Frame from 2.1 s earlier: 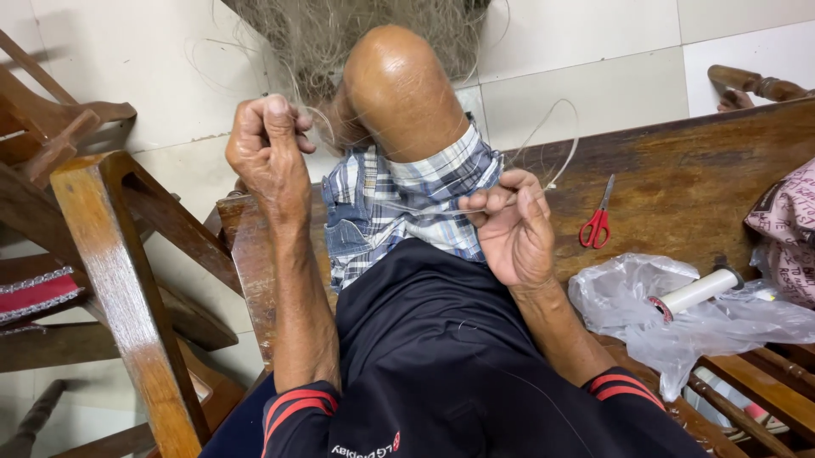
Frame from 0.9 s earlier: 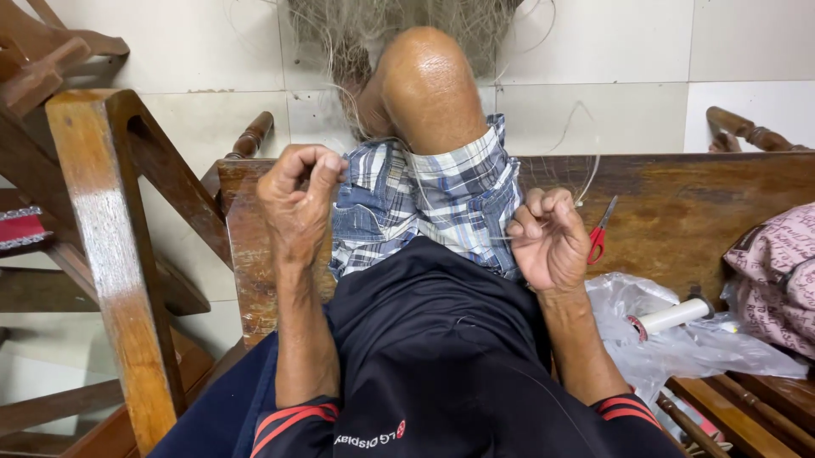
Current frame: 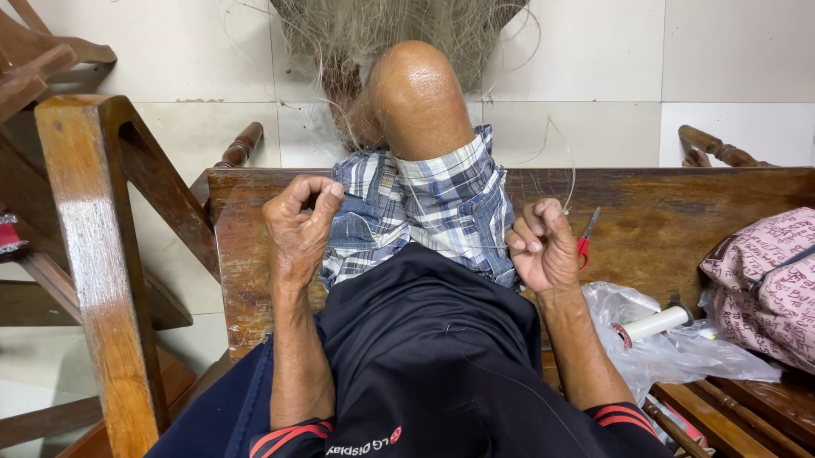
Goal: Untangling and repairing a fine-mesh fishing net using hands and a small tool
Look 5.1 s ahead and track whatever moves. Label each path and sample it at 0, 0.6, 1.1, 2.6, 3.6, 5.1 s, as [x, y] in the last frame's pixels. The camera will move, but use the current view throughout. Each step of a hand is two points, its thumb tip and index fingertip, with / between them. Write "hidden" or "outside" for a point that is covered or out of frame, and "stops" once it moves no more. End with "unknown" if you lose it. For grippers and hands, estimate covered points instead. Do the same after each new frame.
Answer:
fine-mesh fishing net with edge cord: [388, 28] [376, 39] [387, 40] [445, 38] [445, 43] [411, 23]
left hand: [337, 183]/[339, 194] [345, 174]/[345, 169] [370, 134]/[367, 116] [499, 64]/[450, 64] [416, 209]/[411, 212] [409, 200]/[409, 189]
right hand: [550, 208]/[541, 208] [559, 203]/[549, 206] [550, 211]/[541, 217] [560, 209]/[549, 211] [570, 191]/[558, 173] [570, 199]/[548, 185]

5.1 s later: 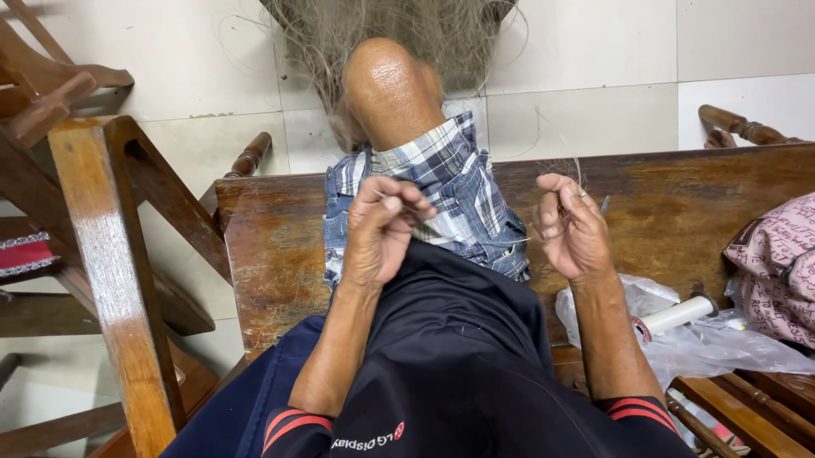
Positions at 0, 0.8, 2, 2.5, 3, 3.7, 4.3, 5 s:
fine-mesh fishing net with edge cord: [388, 25] [386, 24] [371, 13] [369, 7] [367, 8] [370, 2] [365, 1] outside
left hand: [397, 200]/[396, 189] [328, 191]/[331, 181] [235, 186]/[244, 163] [264, 183]/[277, 181] [202, 177]/[220, 178] [186, 173]/[192, 142] [160, 143]/[180, 144] [148, 147]/[167, 154]
right hand: [565, 191]/[543, 178] [571, 181]/[550, 170] [607, 155]/[588, 147] [611, 138]/[593, 131] [617, 130]/[597, 125] [619, 125]/[600, 123] [616, 119]/[594, 120] [591, 115]/[573, 116]

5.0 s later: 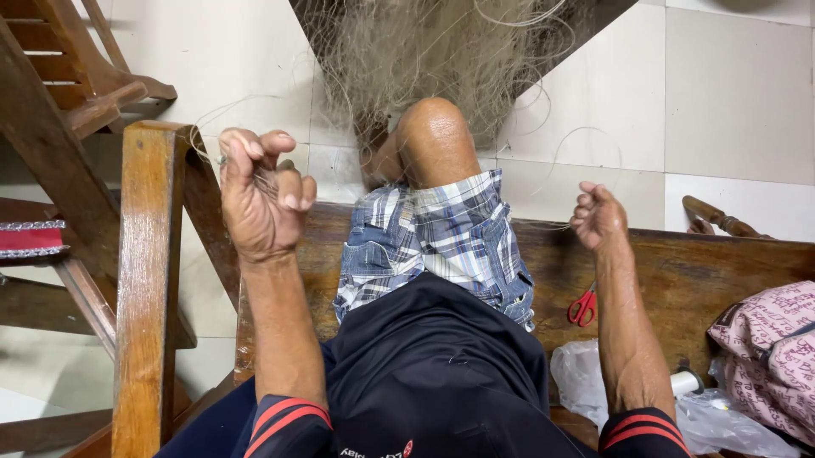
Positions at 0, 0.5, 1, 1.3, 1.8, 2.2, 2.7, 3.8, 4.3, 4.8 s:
fine-mesh fishing net with edge cord: [433, 53] [434, 50] [429, 41] [426, 41] [440, 39] [437, 39] [445, 34] [466, 55] [473, 47] [472, 35]
left hand: [229, 147]/[248, 155] [230, 159]/[248, 166] [231, 163]/[252, 171] [205, 164]/[229, 171] [197, 161]/[223, 167] [192, 158]/[217, 162] [188, 171]/[212, 172] [400, 221]/[441, 211] [312, 197]/[356, 180] [289, 197]/[334, 176]
right hand: [599, 185]/[582, 183] [539, 187]/[549, 190] [452, 129]/[456, 98] [433, 112]/[424, 100] [453, 120]/[426, 94] [440, 177]/[426, 138] [481, 210]/[436, 191] [455, 238]/[434, 234] [535, 448]/[520, 450] outside

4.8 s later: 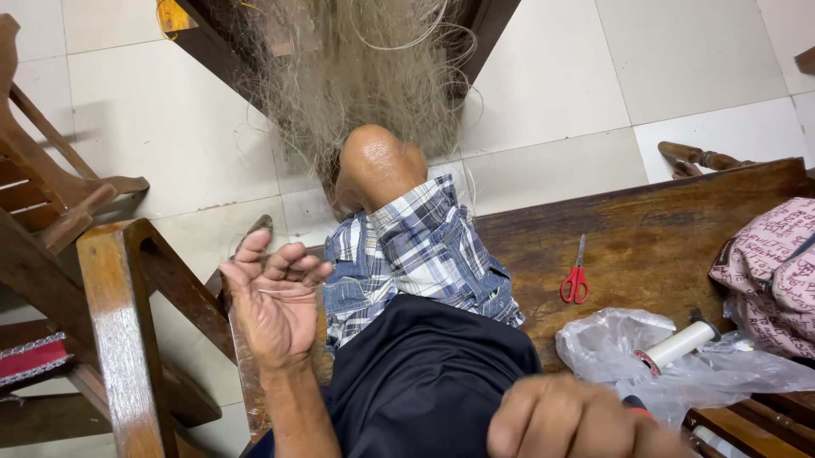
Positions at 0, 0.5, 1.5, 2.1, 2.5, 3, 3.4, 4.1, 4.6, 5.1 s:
fine-mesh fishing net with edge cord: [357, 74] [372, 86] [361, 94] [360, 87] [361, 83] [357, 81] [373, 88] [375, 86] [344, 96] [346, 108]
blue netting needle: hidden [539, 227] hidden [481, 292] [504, 278] [517, 267] [444, 283] [441, 295] [498, 267] [546, 240]
left hand: [226, 269]/[266, 237] [139, 295]/[185, 244] [63, 297]/[92, 272] [125, 296]/[139, 280] [113, 304]/[122, 287] [110, 304]/[116, 289] [292, 331]/[321, 319] [229, 345]/[273, 339] [113, 347]/[137, 330] [245, 256]/[260, 241]
right hand: outside [547, 209]/[544, 204] [478, 240]/[484, 239] [447, 289]/[450, 281] [471, 273]/[476, 264] [490, 257]/[497, 249] [404, 282]/[411, 278] [422, 295]/[424, 281] [493, 242]/[494, 243] [551, 208]/[549, 214]

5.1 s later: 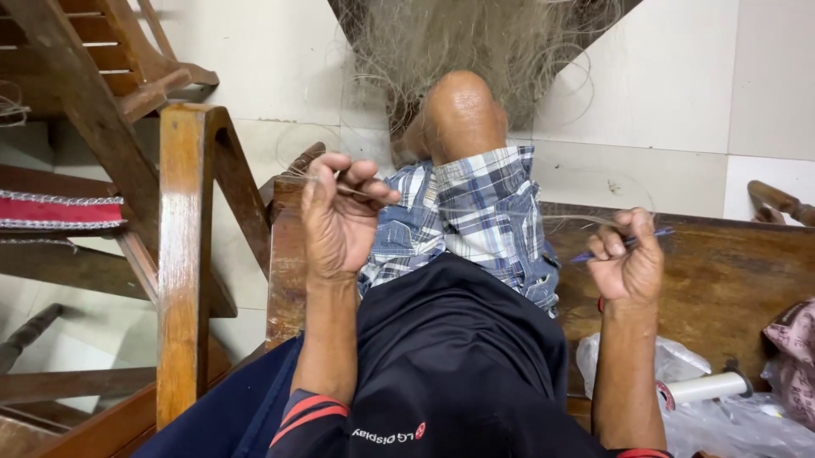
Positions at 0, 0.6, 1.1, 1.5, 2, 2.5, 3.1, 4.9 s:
fine-mesh fishing net with edge cord: [465, 41] [466, 57] [464, 63] [463, 66] [461, 69] [454, 65] [449, 62] [492, 59]
blue netting needle: [621, 244] [623, 232] [690, 134] [674, 178] [658, 222] [677, 207] [652, 201] [651, 181]
left hand: [323, 171]/[342, 160] [352, 164]/[362, 149] [354, 58]/[372, 46] unknown
right hand: [640, 213]/[635, 219] [632, 203]/[634, 205] [704, 97]/[689, 109] unknown

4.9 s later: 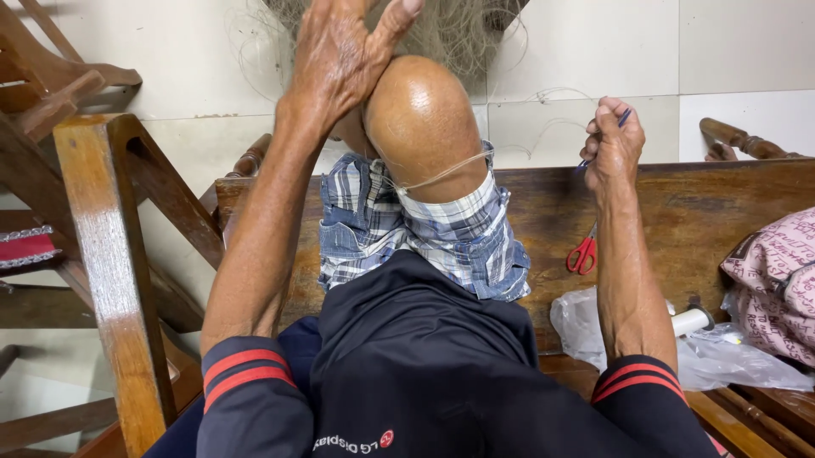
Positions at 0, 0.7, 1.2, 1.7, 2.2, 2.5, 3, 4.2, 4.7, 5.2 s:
fine-mesh fishing net with edge cord: [427, 28] [384, 33] [379, 51] [374, 51] [371, 56] [367, 52] [379, 41] stops
blue netting needle: [605, 139] [598, 172] [586, 174] [583, 177] [587, 167] [582, 164] [657, 186] [425, 264] [452, 265] [470, 223]
left hand: [409, 5]/outside [403, 208]/[369, 179] [392, 170]/[389, 166] [403, 195]/[399, 195] [409, 216]/[403, 203] [405, 219]/[397, 201] [386, 217]/[373, 194] [374, 259]/[389, 257] [437, 279]/[436, 272] [393, 242]/[393, 239]
right hand: [602, 107]/[603, 103] [594, 142]/[594, 138] [581, 140]/[578, 140] [577, 148]/[578, 144] [582, 139]/[583, 132] [577, 137]/[577, 130] [706, 159]/[664, 141] [454, 264]/[442, 266] [449, 281]/[424, 238] [485, 222]/[478, 214]

